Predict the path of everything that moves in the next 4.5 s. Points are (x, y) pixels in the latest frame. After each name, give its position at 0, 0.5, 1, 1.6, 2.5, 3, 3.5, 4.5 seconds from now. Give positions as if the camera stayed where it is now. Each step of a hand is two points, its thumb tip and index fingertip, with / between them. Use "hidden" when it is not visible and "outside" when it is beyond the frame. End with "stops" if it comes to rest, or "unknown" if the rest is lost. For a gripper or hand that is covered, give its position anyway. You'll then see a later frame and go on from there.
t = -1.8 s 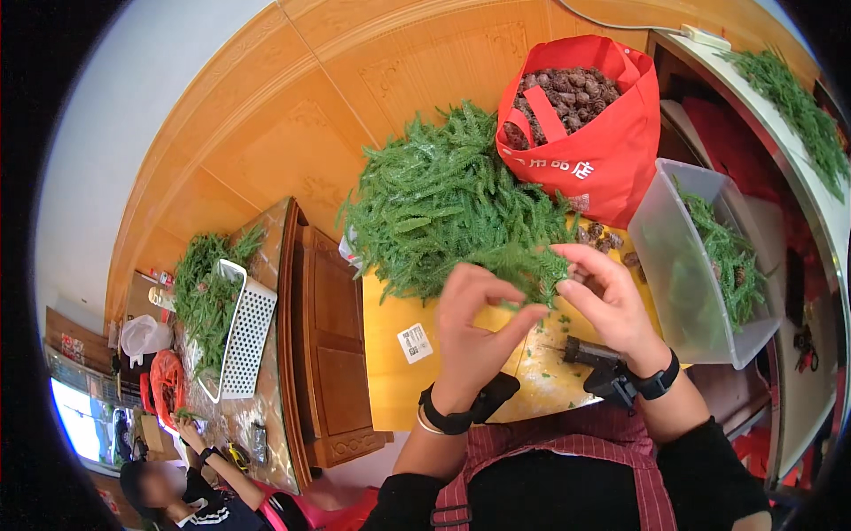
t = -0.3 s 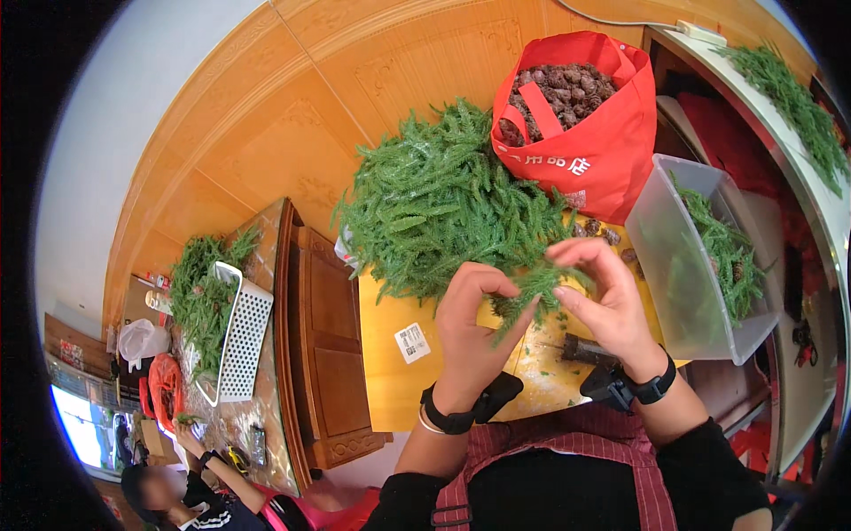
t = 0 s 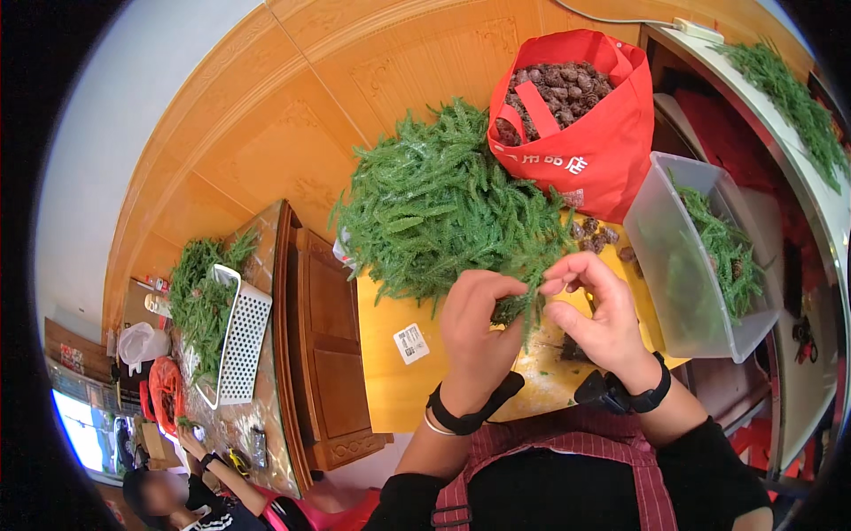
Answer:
small green pine sprig: (527, 292) (537, 293) (551, 302) (544, 303) (543, 293) (546, 304) (553, 312) (543, 312)
left hand: (529, 299)/(515, 288) (556, 336)/(517, 242) (545, 328)/(539, 262) (538, 330)/(528, 266) (544, 330)/(526, 269) (543, 318)/(526, 249) (540, 300)/(536, 280) (526, 298)/(529, 288)
right hand: (547, 310)/(553, 277) (558, 303)/(566, 267) (575, 292)/(587, 268) (569, 301)/(580, 278) (553, 321)/(546, 306) (571, 304)/(563, 303) (577, 299)/(573, 296) (567, 307)/(567, 304)

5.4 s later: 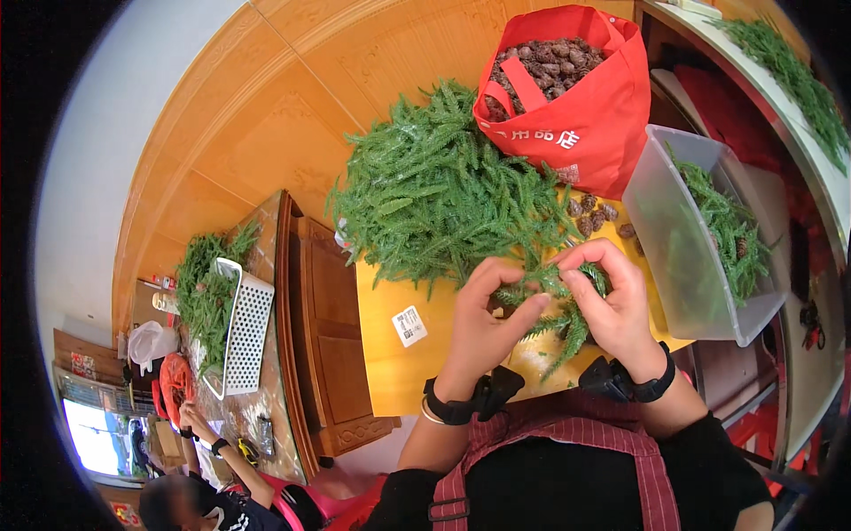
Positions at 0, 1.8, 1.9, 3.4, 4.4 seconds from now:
small green pine sprig: (551, 300) (540, 306) (539, 306) (538, 325) (539, 314)
left hand: (533, 302)/(529, 270) (524, 285)/(520, 279) (524, 286)/(520, 281) (529, 312)/(524, 307) (528, 300)/(520, 284)
right hand: (567, 276)/(567, 269) (566, 290)/(574, 278) (565, 293)/(572, 281) (541, 291)/(548, 291) (551, 293)/(539, 268)

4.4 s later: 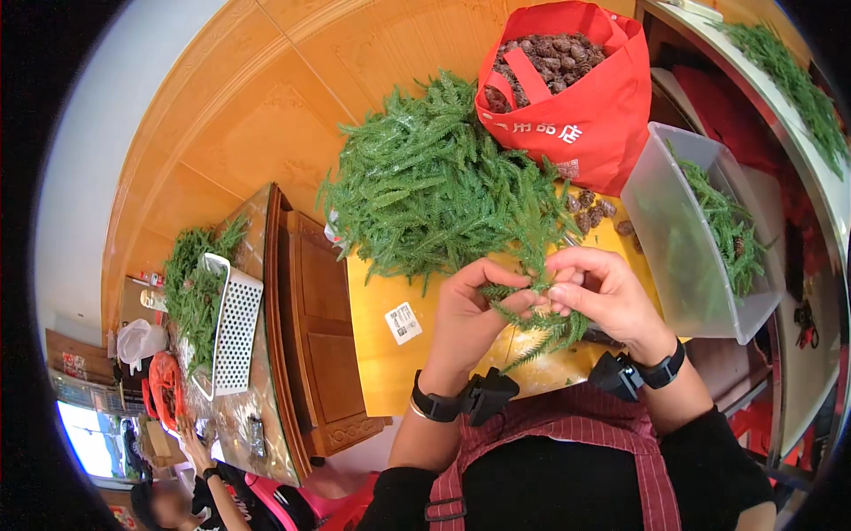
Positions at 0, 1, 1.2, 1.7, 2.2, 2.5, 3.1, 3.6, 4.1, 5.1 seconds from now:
left hand: (530, 297)/(523, 281) (539, 297)/(536, 279) (538, 295)/(539, 281) (543, 293)/(532, 302) (533, 282)/(531, 287) (533, 282)/(533, 284) (535, 301)/(534, 292) (526, 295)/(527, 287) (514, 294)/(514, 280) (531, 299)/(528, 288)
right hand: (555, 290)/(543, 264) (564, 280)/(560, 263) (560, 286)/(554, 258) (557, 288)/(557, 268) (554, 285)/(557, 271) (562, 292)/(554, 283) (547, 315)/(562, 303) (550, 299)/(566, 294) (545, 298)/(554, 282) (554, 292)/(547, 301)

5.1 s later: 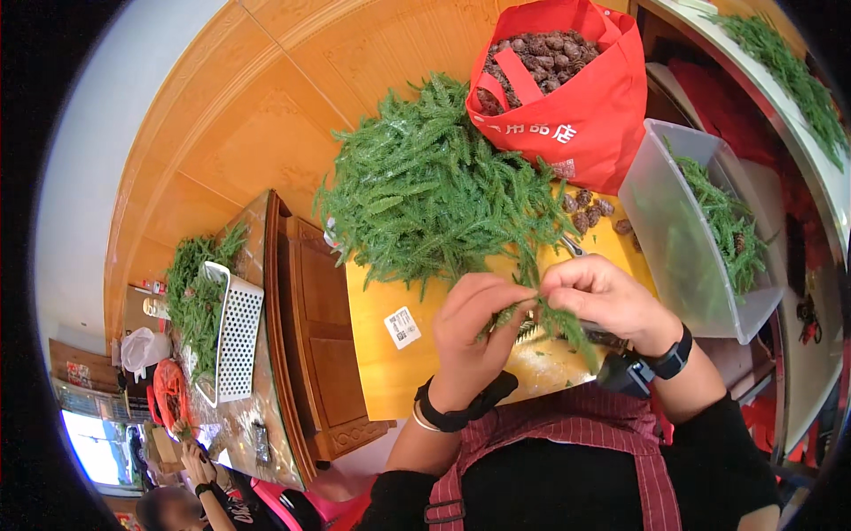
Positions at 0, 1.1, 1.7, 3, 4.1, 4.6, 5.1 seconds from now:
small green pine sprig: (545, 313) (533, 322) (535, 298) (541, 304) (542, 320) (553, 319) (553, 321)
left hand: (524, 304)/(521, 293) (518, 292)/(516, 285) (520, 316)/(523, 309) (528, 305)/(524, 291) (534, 303)/(530, 292) (526, 314)/(535, 303) (538, 323)/(538, 314)
right hand: (548, 296)/(542, 305) (536, 288)/(558, 286) (556, 306)/(549, 295) (552, 298)/(562, 279) (555, 308)/(558, 311) (561, 318)/(553, 301) (560, 338)/(564, 319)

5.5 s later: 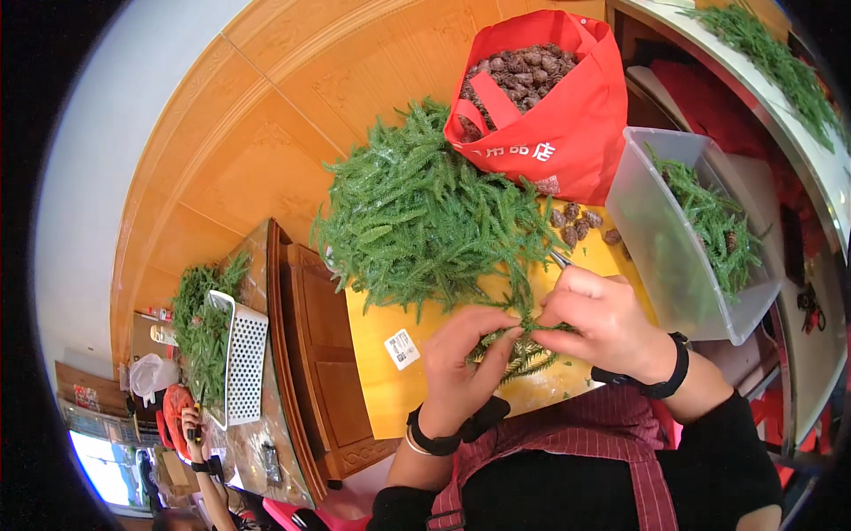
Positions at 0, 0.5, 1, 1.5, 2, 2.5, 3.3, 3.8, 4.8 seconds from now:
small green pine sprig: (524, 339) (517, 323) (525, 321) (525, 316) (528, 330) (529, 324) (511, 341) (531, 347) (490, 316)
yellow and black pliers: (564, 263) (564, 263) (564, 263) (564, 263) (564, 263) (564, 263) (564, 263) (564, 263) (597, 263)
left hand: (512, 332)/(510, 320) (501, 318)/(498, 307) (515, 345)/(514, 335) (514, 336)/(511, 328) (506, 319)/(500, 317) (505, 317)/(500, 306) (518, 331)/(505, 314) (523, 349)/(533, 311) (483, 326)/(482, 297)
right hand: (541, 337)/(554, 325) (536, 322)/(548, 304) (545, 353)/(543, 337) (537, 338)/(536, 327) (537, 319)/(533, 309) (535, 316)/(531, 296) (536, 322)/(528, 309) (560, 334)/(554, 331) (613, 303)/(611, 303)

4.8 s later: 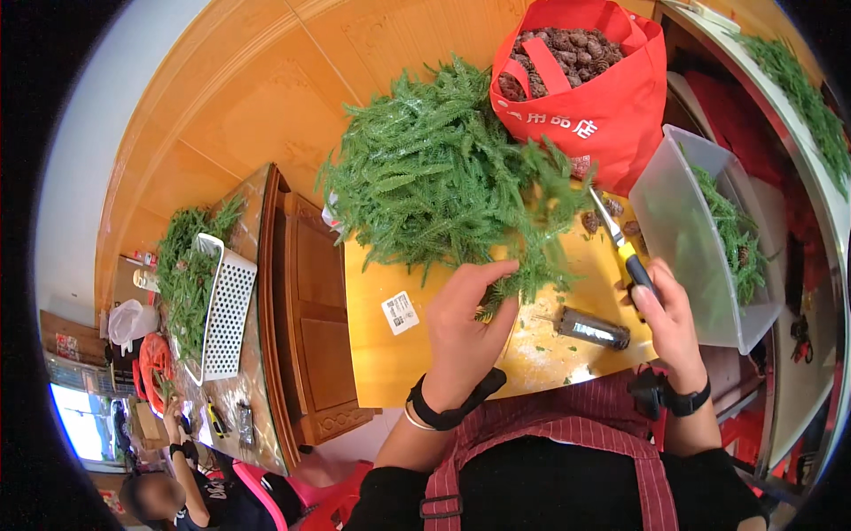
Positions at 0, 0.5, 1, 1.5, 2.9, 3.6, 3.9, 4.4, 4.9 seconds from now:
small green pine sprig: (516, 285) (522, 289) (522, 297) (533, 302) (494, 329) (492, 321) (491, 317) stops
large green pine branch: (553, 199) (560, 244) (568, 243) (572, 241) (564, 258) (564, 258) (564, 228) (535, 228) (535, 228)
yellow and black pliers: (626, 250) (643, 258) (591, 297) (583, 298) (633, 276) (615, 266) (621, 268) hidden hidden
left hand: (506, 296)/(512, 264) (520, 291)/(519, 262) (523, 301)/(524, 275) (531, 309)/(537, 282) (477, 321)/(478, 309) (544, 268)/(529, 215) (529, 227)/(521, 203) (471, 208)/(433, 144) (511, 294)/(503, 244)
right hand: (636, 292)/(630, 292) (648, 305)/(641, 297) (599, 358)/(581, 329) (588, 355)/(576, 325) (634, 311)/(645, 314) (612, 300)/(621, 287) (569, 305)/(575, 285) (589, 231)/(584, 216) (582, 244)/(589, 238)

